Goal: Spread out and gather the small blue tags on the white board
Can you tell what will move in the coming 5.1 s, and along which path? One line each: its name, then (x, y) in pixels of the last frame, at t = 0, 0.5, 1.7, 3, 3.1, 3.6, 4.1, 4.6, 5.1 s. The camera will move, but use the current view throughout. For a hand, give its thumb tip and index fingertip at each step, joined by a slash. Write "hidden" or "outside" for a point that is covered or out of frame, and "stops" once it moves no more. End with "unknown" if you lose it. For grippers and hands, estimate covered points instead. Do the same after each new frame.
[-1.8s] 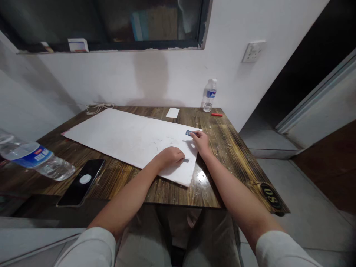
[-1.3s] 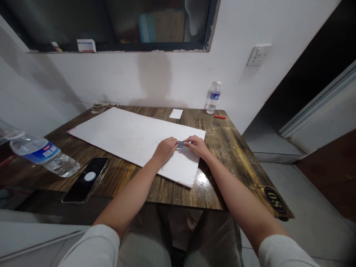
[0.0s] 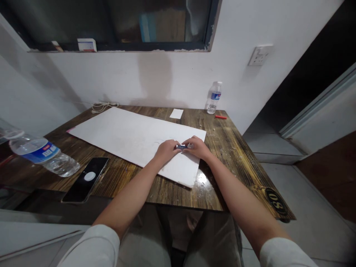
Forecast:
stack of small blue tags: (182, 147) (182, 148) (181, 147) (182, 140) (182, 139) (178, 136) (180, 137) stops
left hand: (180, 150)/(180, 147) (181, 151)/(181, 149) (178, 148)/(179, 148) (184, 142)/(182, 145) (183, 142)/(181, 144) (178, 137)/(176, 140) (179, 138)/(177, 141) stops
right hand: (183, 150)/(181, 146) (183, 152)/(182, 148) (190, 146)/(191, 143) (185, 141)/(183, 142) (184, 142)/(182, 142) (192, 143)/(194, 139) (191, 148)/(193, 144) (193, 146)/(194, 143) (191, 136)/(191, 137)

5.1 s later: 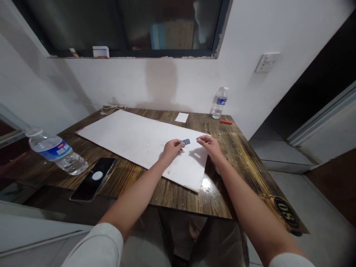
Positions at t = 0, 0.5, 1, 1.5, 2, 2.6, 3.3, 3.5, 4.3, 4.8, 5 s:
stack of small blue tags: (186, 142) (189, 144) (188, 143) (190, 150) (190, 152) (190, 151) (189, 151) (189, 151) (189, 148) stops
left hand: (185, 143)/(184, 145) (188, 147)/(188, 146) (187, 145)/(186, 146) (188, 152)/(189, 150) (188, 155)/(190, 152) (178, 155)/(178, 152) (178, 154)/(177, 157) (178, 153)/(178, 156) (178, 152)/(178, 155) stops
right hand: (197, 140)/(197, 140) (191, 146)/(194, 145) (188, 147)/(191, 145) (193, 150)/(192, 150) (191, 154)/(192, 153) (191, 152)/(192, 151) (191, 152)/(192, 152) (190, 152)/(192, 152) (191, 149)/(193, 149) stops

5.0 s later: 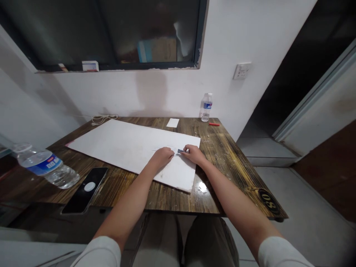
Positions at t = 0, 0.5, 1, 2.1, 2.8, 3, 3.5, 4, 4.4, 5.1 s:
stack of small blue tags: (180, 151) (181, 151) (179, 153) (179, 155) (179, 155) (179, 155) (180, 153) (181, 150) (181, 147) (182, 144)
left hand: (172, 155)/(173, 158) (174, 156)/(176, 157) (175, 155)/(178, 150) (176, 156)/(177, 155) (174, 155)/(176, 156) (173, 155)/(174, 157) (171, 148)/(169, 153) (172, 152)/(173, 148) (172, 153)/(174, 151) (170, 148)/(174, 147)

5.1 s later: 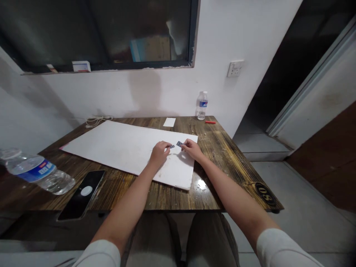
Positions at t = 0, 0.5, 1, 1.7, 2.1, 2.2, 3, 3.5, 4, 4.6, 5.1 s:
stack of small blue tags: (180, 144) (176, 152) (175, 152) (176, 153) (176, 153) (176, 153) (176, 150) (174, 152) stops
left hand: (168, 148)/(172, 147) (173, 152)/(175, 149) (174, 156)/(176, 150) (149, 162)/(151, 164) unknown
right hand: (180, 145)/(184, 147) (177, 154)/(178, 154) (176, 156)/(175, 154) (176, 154)/(177, 154) stops

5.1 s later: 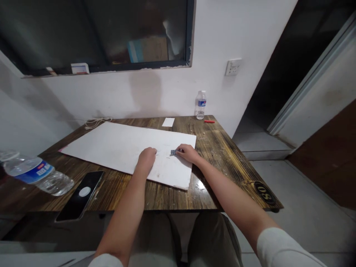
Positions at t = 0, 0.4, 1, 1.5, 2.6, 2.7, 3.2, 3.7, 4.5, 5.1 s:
left hand: (154, 155)/(156, 156) (151, 153)/(155, 151) (168, 153)/(172, 151) (172, 154)/(172, 148) (157, 151)/(160, 147) (159, 149)/(162, 146) (174, 152)/(176, 154) (172, 151)/(173, 147) (161, 152)/(162, 151) (156, 153)/(161, 147)

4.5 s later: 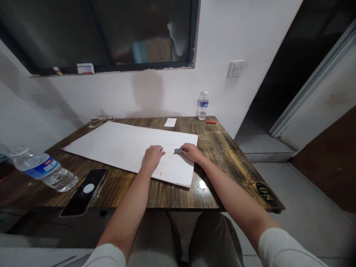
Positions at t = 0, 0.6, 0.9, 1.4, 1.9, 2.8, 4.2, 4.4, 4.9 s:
stack of small blue tags: (177, 151) (177, 151) (178, 148) (177, 147) (180, 144) (179, 146) (176, 151) stops
left hand: (163, 152)/(163, 150) (158, 152)/(163, 146) (165, 149)/(169, 150) (174, 150)/(175, 152) (174, 154)/(171, 144) (172, 153)/(174, 154) (175, 153)/(174, 147) (174, 154)/(173, 148) (175, 154)/(175, 152)

